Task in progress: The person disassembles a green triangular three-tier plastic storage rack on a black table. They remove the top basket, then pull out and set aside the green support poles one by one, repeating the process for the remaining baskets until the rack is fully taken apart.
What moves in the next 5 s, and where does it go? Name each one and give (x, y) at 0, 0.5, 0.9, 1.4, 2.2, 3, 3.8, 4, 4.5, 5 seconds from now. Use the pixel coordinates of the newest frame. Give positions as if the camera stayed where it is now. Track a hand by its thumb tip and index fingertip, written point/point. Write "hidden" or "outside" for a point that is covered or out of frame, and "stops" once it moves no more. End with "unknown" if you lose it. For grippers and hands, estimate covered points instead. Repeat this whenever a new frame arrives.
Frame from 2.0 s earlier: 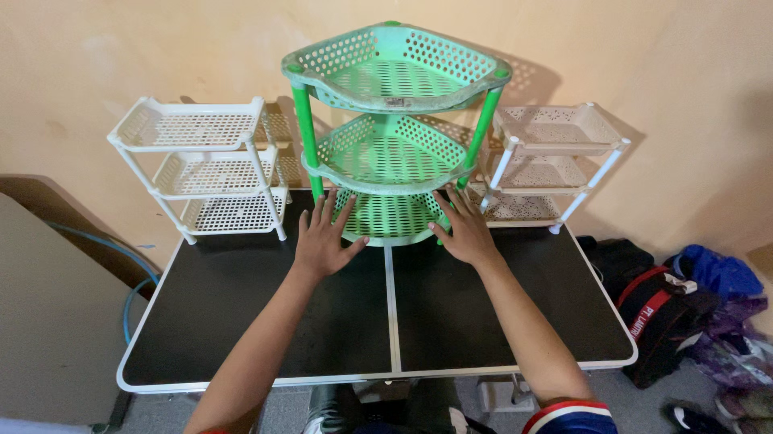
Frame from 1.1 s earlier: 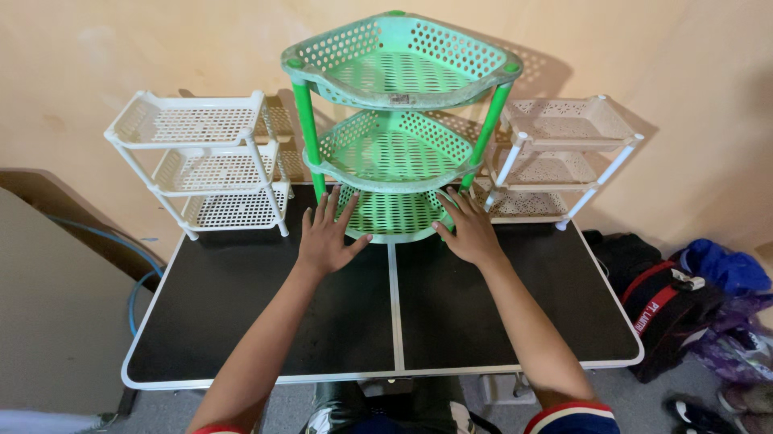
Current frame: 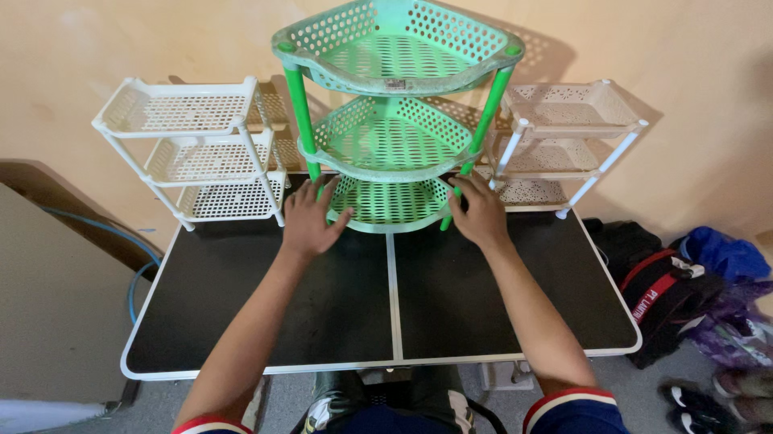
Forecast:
green triangular tiered rack: (389, 148) (389, 148) (390, 146) (390, 159) (353, 196) (294, 238) (286, 246) (287, 241) stops
green triangular basket with corner caps: (396, 51) (396, 51) (397, 50) (401, 66) (439, 94) (412, 188) (406, 221) stops
green support pole: hidden hidden hidden hidden (347, 88) (351, 157) (362, 185) (333, 183) (350, 182) (350, 187)
left hand: (351, 209)/(336, 174) (317, 161)/(282, 133) (324, 152)/(298, 119) (324, 171)/(305, 144) (342, 192)/(320, 153) (339, 223)/(335, 186) (350, 223)/(352, 192) (393, 224)/(393, 188) (418, 224)/(435, 184) (414, 227)/(435, 189)
right hand: (450, 192)/(451, 178) (486, 151)/(504, 126) (470, 149)/(493, 122) (479, 153)/(489, 124) (449, 201)/(454, 179) (474, 215)/(466, 211) (424, 225)/(430, 174) (427, 223)/(433, 175) (435, 217)/(444, 172) (434, 217)/(445, 172)

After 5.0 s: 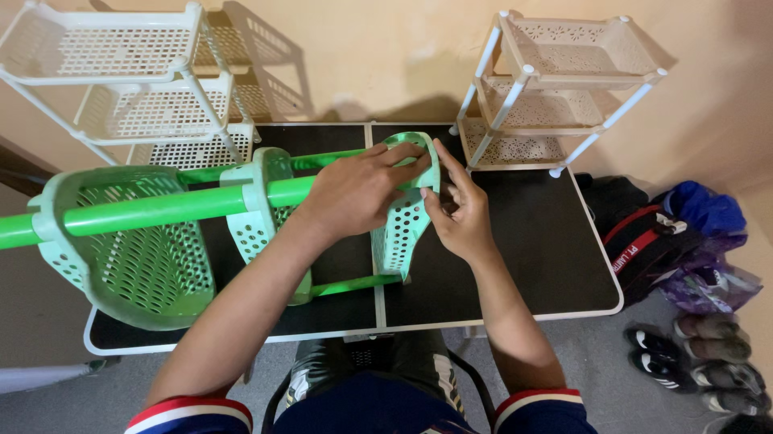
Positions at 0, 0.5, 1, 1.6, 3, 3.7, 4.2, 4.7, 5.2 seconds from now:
green triangular tiered rack: (254, 227) (256, 229) (262, 231) (287, 242) (271, 245) (274, 245) (268, 246) (264, 245) (260, 247)
green triangular basket with corner caps: (402, 211) (403, 212) (405, 209) (421, 227) (416, 204) (412, 203) (413, 217) (409, 218) (406, 221)
green support pole: (326, 159) (307, 164) (341, 186) (371, 205) (384, 280) (377, 278) (374, 284) (370, 288) (365, 291)
left hand: (402, 207)/(426, 163) (389, 205)/(399, 148) (363, 308)/(357, 272) (375, 343)/(386, 326) (340, 218)/(347, 204) (402, 208)/(383, 189) (422, 220)/(425, 191) (418, 226)/(423, 195) (412, 229)/(428, 190)
right hand: (423, 193)/(437, 142) (425, 190)/(440, 140) (424, 181)/(438, 133) (425, 141)/(418, 112) (461, 175)/(446, 155) (444, 205)/(443, 176) (436, 215)/(437, 191) stops

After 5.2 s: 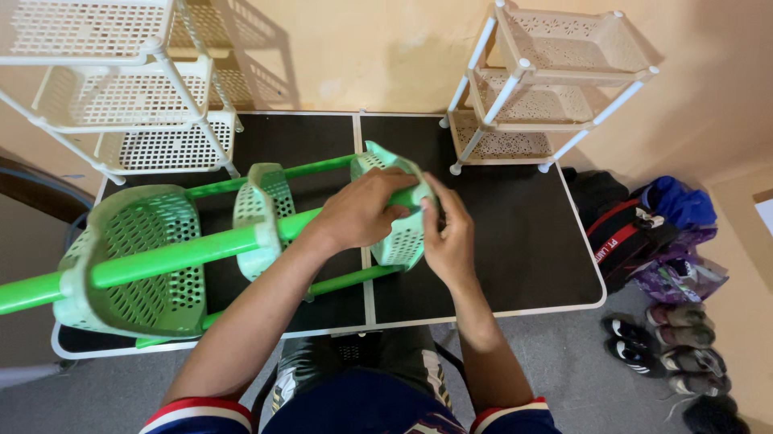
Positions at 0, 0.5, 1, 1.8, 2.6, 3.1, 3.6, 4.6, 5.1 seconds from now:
green triangular tiered rack: (248, 231) (247, 231) (249, 232) (260, 219) (254, 194) (259, 218) (269, 247) (278, 250) (338, 237)
green triangular basket with corner caps: (396, 207) (401, 205) (398, 198) (416, 171) (415, 160) (413, 196) (413, 209) (432, 181) (448, 111)
green support pole: (355, 277) (349, 276) (353, 269) (370, 275) (363, 248) (352, 226) (359, 218) (328, 193) (317, 105)
left hand: (403, 215)/(419, 177) (392, 212)/(403, 166) (307, 224)/(320, 210) (297, 113)/(302, 96) (416, 274)/(425, 223) (412, 236)/(426, 198) (407, 218)/(422, 173) (391, 180)/(397, 136) (344, 80)/(322, 38)
right hand: (425, 200)/(426, 173) (427, 193)/(430, 170) (417, 238)/(420, 206) (426, 235)/(417, 229) (430, 184)/(421, 183) (436, 179)/(426, 197) (430, 200)/(430, 173) (444, 234)/(454, 181) (522, 172)/(559, 139)

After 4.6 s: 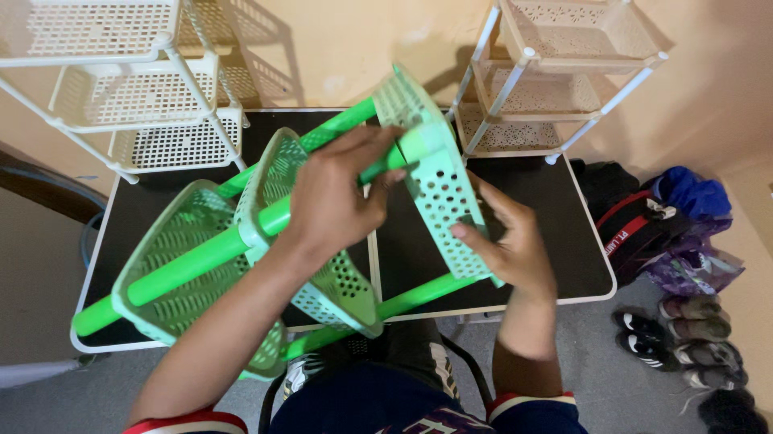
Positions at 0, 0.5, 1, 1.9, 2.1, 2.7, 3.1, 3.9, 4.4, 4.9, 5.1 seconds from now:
green triangular tiered rack: (284, 247) (342, 229) (354, 152) (372, 106) stops
green triangular basket with corner caps: (437, 175) (452, 103) (397, 23) outside outside (409, 6) (375, 152) (371, 217) (371, 228) (262, 269) (212, 297)
green support pole: (332, 187) (310, 87) (248, 56) (271, 47) stops
left hand: (396, 175)/(401, 130) (347, 73)/(324, 31) (264, 42)/outside (237, 1)/outside (250, 4)/outside (265, 64)/(246, 17) (237, 176)/(199, 104) (256, 215)/(253, 185) (257, 225)/(255, 195) (125, 315)/(114, 283) (73, 377)/(58, 349)
right hand: (450, 229)/(460, 175) (529, 164)/(567, 130) (543, 69)/(545, 49) outside (504, 6)/outside (531, 39)/(541, 8) (496, 80)/(486, 64) (501, 192)/(495, 167) (470, 210)/(485, 176) (350, 218)/(356, 180) (287, 229)/(287, 191)

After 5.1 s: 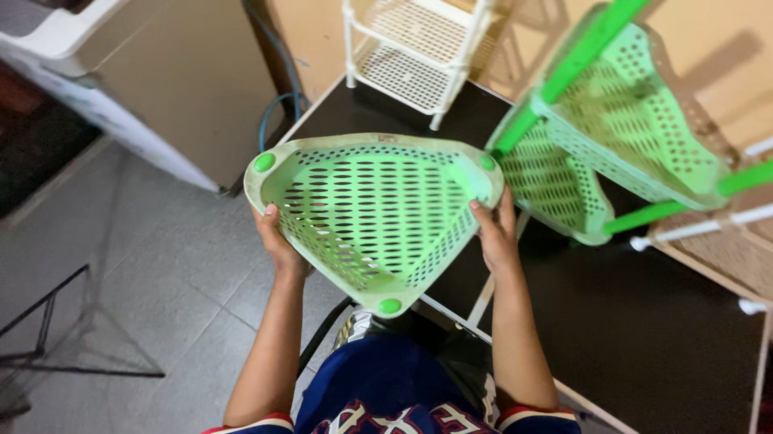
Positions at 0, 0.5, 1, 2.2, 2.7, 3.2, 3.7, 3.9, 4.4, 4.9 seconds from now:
green triangular tiered rack: (604, 145) (604, 145) (604, 145) (604, 145) (604, 145) (604, 145) (589, 138) (595, 139) (602, 168) (617, 168)
green triangular basket with corner caps: (377, 215) (322, 172) (313, 161) (302, 157) (329, 148) stops
green support pole: (589, 46) (589, 46) (589, 46) (589, 46) (589, 46) (589, 46) (589, 31) (600, 34) (764, 75) outside
left hand: (271, 209)/(266, 182) (254, 221)/(231, 213) (238, 215)/(231, 208) (243, 205)/(215, 195) (379, 171)/(376, 154) (492, 169)/(495, 137) (565, 111)/(547, 68) (579, 112)/(561, 75) (656, 161)/(651, 98) (719, 230)/(741, 142)
right hand: (472, 201)/(490, 169) (381, 205)/(392, 172) (368, 177)/(372, 147) (366, 167)/(371, 143) (471, 185)/(472, 174) (616, 212)/(614, 206) (718, 189)/(756, 177) (710, 191)/(768, 179) outside (760, 205)/outside

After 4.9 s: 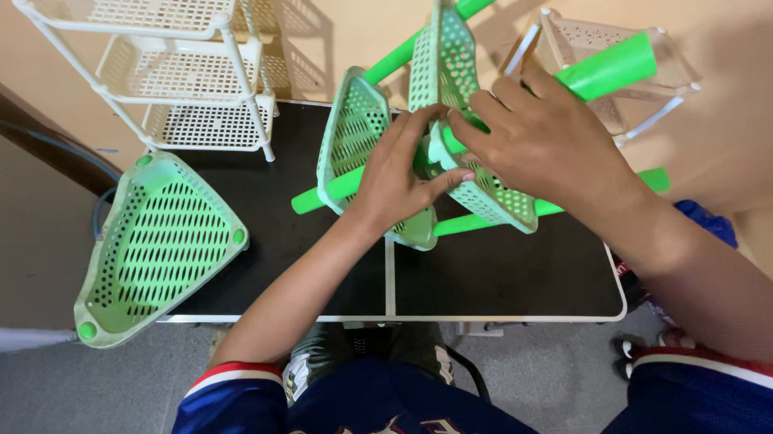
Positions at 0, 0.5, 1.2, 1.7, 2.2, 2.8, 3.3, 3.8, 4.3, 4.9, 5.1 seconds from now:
green triangular tiered rack: (417, 145) (397, 132) (385, 151) (384, 152) (385, 154) (373, 135) (422, 117) (432, 115) (435, 116) (425, 117) (425, 117)
green support pole: (558, 94) (562, 156) (546, 166) (545, 168) (549, 166) (608, 172) (550, 200) (482, 219) (475, 210) (467, 204) (431, 205)
left hand: (473, 176)/(445, 106) (470, 198)/(466, 128) (462, 208)/(462, 139) (458, 211)/(458, 141) (460, 213)/(455, 139) (417, 153)/(383, 93) (385, 129)/(346, 96) (396, 129)/(360, 103) (401, 134)/(352, 105) (467, 221)/(463, 199) (431, 221)/(426, 203)
right hand: (479, 147)/(460, 105) (480, 184)/(480, 146) (468, 188)/(468, 156) (464, 188)/(466, 155) (465, 190)/(460, 145) (529, 176)/(543, 137) (532, 207)/(517, 160) (478, 211)/(485, 184) (476, 199)/(483, 194) (470, 194)/(477, 189) (433, 195)/(441, 187)

